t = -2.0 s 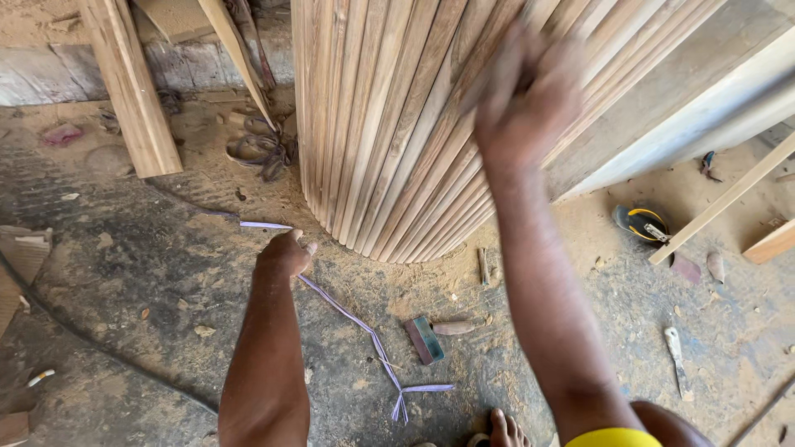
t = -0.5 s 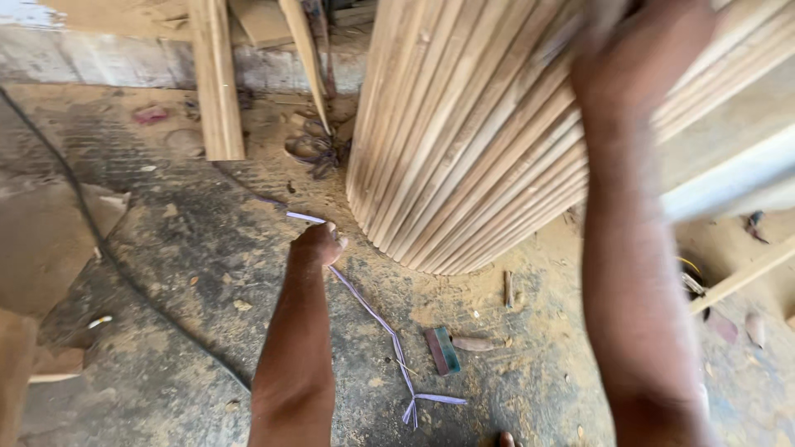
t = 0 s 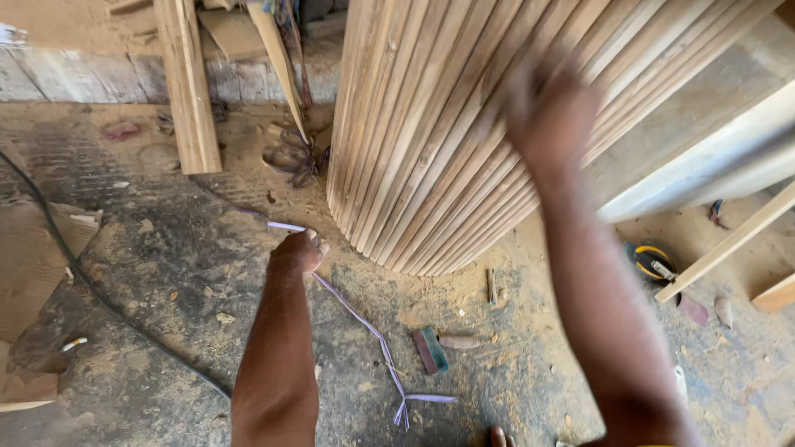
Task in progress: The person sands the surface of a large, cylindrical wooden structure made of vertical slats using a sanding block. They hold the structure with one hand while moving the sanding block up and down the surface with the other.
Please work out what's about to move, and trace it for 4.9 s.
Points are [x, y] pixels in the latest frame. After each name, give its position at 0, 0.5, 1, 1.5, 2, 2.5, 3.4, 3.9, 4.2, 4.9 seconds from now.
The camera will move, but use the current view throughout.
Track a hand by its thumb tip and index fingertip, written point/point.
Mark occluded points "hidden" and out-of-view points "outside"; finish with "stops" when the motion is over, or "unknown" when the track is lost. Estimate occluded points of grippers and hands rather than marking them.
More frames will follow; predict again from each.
small folded sandpaper piece: [509, 84] [422, 207] [414, 225] [406, 243] [412, 210] [480, 130] [429, 164] [443, 163] [423, 206] [450, 76]
left hand: [327, 256]/[317, 246] [326, 254]/[316, 243] [337, 246]/[325, 234] [327, 246]/[321, 239] [333, 247]/[327, 240] [337, 255]/[325, 242] [339, 247]/[331, 240] [328, 251]/[317, 246] [369, 190]/[361, 188] [448, 96]/[444, 92]
right hand: [484, 135]/[492, 139] [409, 219]/[422, 225] unknown

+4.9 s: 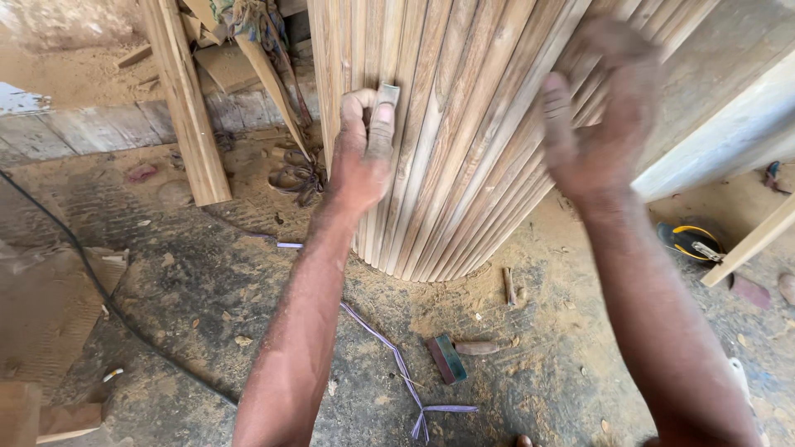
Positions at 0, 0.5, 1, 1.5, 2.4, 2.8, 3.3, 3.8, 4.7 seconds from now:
small folded sandpaper piece: [389, 97] [449, 92] [450, 105] [438, 109] [400, 191] [413, 133] [386, 247] [395, 212] [397, 278]
left hand: [389, 118]/[388, 113] [453, 112]/[453, 97] [457, 121]/[457, 114] [455, 138]/[447, 136] [417, 205]/[416, 206] [431, 164]/[426, 153] [400, 255]/[398, 253] [413, 220]/[412, 219] [405, 283]/[406, 273]
right hand: [551, 83]/[586, 43] [578, 86]/[666, 30] [579, 86]/[671, 27] [569, 90]/[673, 30] [538, 112]/[647, 45] [533, 110]/[644, 43] [533, 113]/[647, 49] [528, 117]/[637, 48] [531, 124]/[640, 52]

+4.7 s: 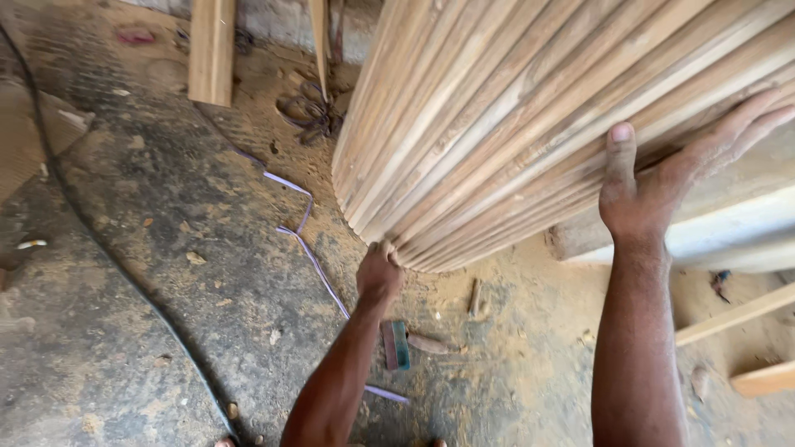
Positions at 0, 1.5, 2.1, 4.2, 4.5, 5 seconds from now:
small folded sandpaper piece: [389, 247] [431, 142] [396, 177] hidden hidden hidden
left hand: [395, 254]/[399, 246] [442, 172]/[444, 166] [408, 197]/[406, 192] [365, 240]/[364, 233] unknown
right hand: [626, 139]/[775, 108] [619, 134]/[756, 114] [619, 136]/[755, 111] [621, 179]/[642, 174] [614, 199]/[631, 198] [607, 183]/[622, 170]

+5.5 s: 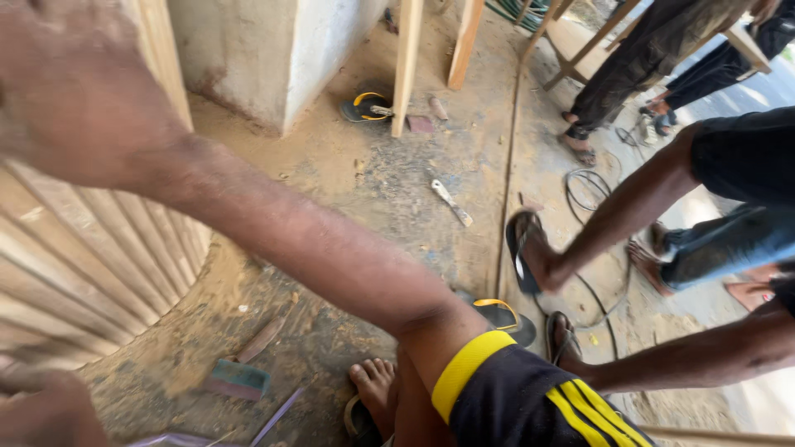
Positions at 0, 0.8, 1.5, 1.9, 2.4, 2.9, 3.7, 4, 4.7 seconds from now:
left hand: outside/[36, 391] outside outside outside outside outside outside outside outside
right hand: outside/[5, 38] outside outside outside outside outside outside outside outside

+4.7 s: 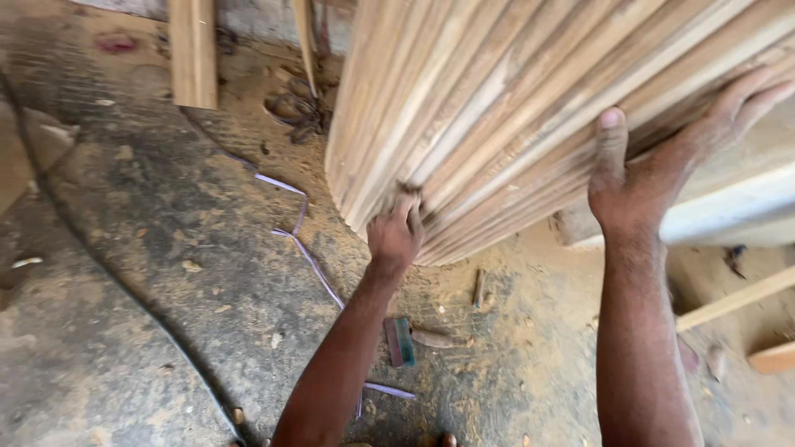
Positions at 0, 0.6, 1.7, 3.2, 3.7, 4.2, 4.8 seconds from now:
small folded sandpaper piece: [409, 190] [428, 170] [446, 169] [522, 142] [474, 181] [420, 236] [414, 230]
left hand: [417, 207]/[416, 208] [441, 184]/[439, 180] [458, 186]/[462, 180] [517, 156]/[515, 148] [484, 188]/[479, 181] [425, 235]/[422, 244] [419, 237]/[418, 232]
right hand: [614, 122]/[765, 84] [614, 122]/[763, 87] [608, 124]/[744, 97] [628, 132]/[710, 115] [618, 134]/[719, 121] unknown

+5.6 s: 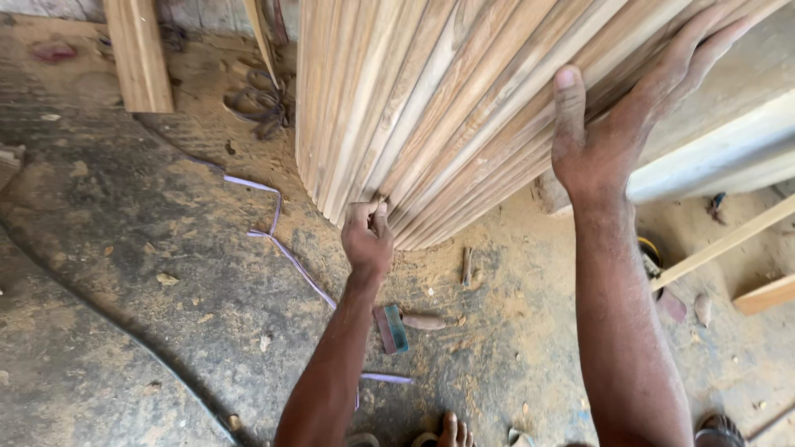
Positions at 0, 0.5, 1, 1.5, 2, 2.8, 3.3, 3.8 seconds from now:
small folded sandpaper piece: [376, 204] [402, 156] [442, 80] [465, 73] [549, 57] [408, 198] [449, 82] [402, 161]
left hand: [387, 211]/[385, 214] [420, 167]/[423, 163] [460, 100]/[458, 95] [475, 106]/[471, 86] [456, 122]/[467, 60] [388, 145]/[399, 68] [379, 142]/[393, 66] [376, 135]/[386, 59]
right hand: [567, 81]/[719, 25] [560, 80]/[707, 28] [565, 81]/[711, 27] [623, 70]/[702, 8] [568, 66]/[546, 74] [399, 199]/[403, 209] [470, 64]/[456, 86] [423, 113]/[412, 167]

